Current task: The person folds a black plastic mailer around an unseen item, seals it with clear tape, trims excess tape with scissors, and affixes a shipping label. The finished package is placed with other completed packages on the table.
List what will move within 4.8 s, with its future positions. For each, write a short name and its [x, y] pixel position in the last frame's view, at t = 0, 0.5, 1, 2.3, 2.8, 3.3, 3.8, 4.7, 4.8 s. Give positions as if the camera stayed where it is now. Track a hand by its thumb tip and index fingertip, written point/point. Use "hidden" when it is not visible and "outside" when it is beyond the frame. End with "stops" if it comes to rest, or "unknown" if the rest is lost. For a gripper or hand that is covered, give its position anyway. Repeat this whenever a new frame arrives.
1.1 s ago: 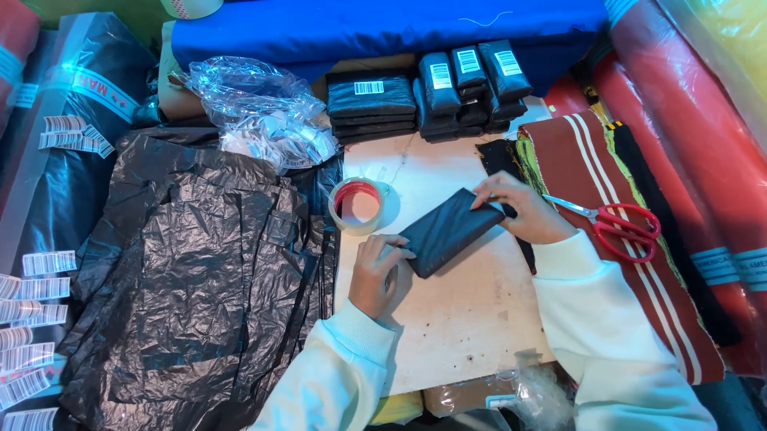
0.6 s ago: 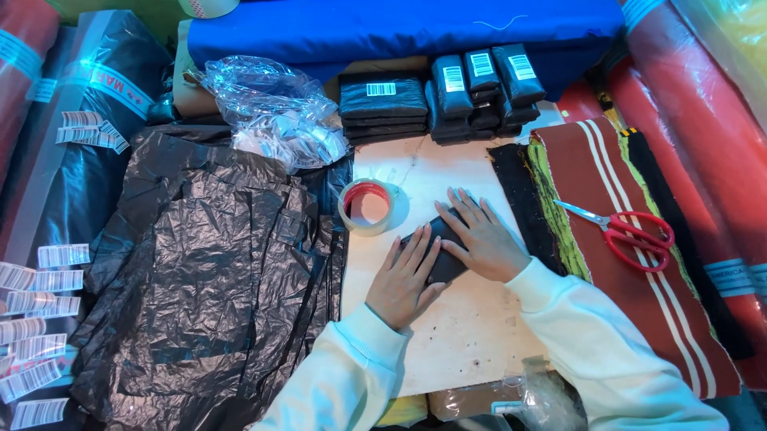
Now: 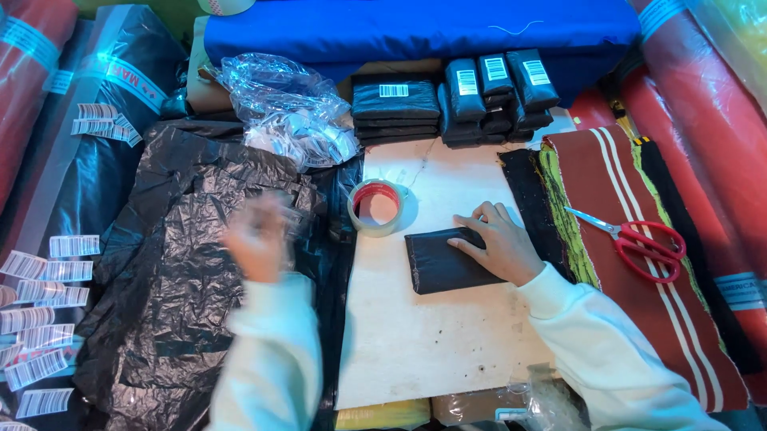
white barcode label: [90, 127] [87, 124] [86, 129] [455, 248] stops
left hand: [286, 201]/[285, 203] [92, 121]/[120, 128] [93, 139]/[108, 134] [429, 244]/[416, 252] [429, 252]/[429, 244] [434, 257]/[434, 250] [440, 257]/[437, 256] [442, 266]/[435, 247] [442, 268]/[436, 248]
right hand: [453, 241]/[454, 219] [454, 240]/[450, 218] [453, 241]/[450, 218] [462, 242]/[459, 244] [463, 249]/[457, 229] [467, 248]/[459, 227] [464, 252]/[460, 230] [444, 246]/[445, 255] [445, 246]/[446, 256]

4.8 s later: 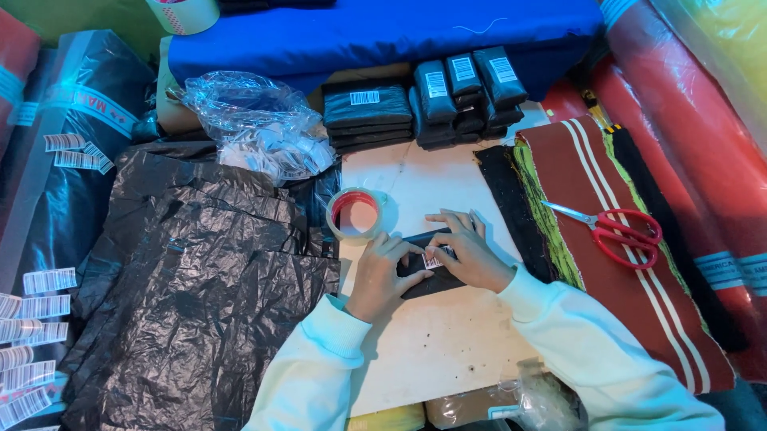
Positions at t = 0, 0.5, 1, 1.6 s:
left hand: [427, 272]/[419, 253] [427, 271]/[419, 255] [430, 274]/[421, 254] [440, 300]/[418, 225]
right hand: [428, 250]/[430, 260] [440, 245]/[446, 258] [463, 232]/[471, 242] [438, 312]/[423, 239]

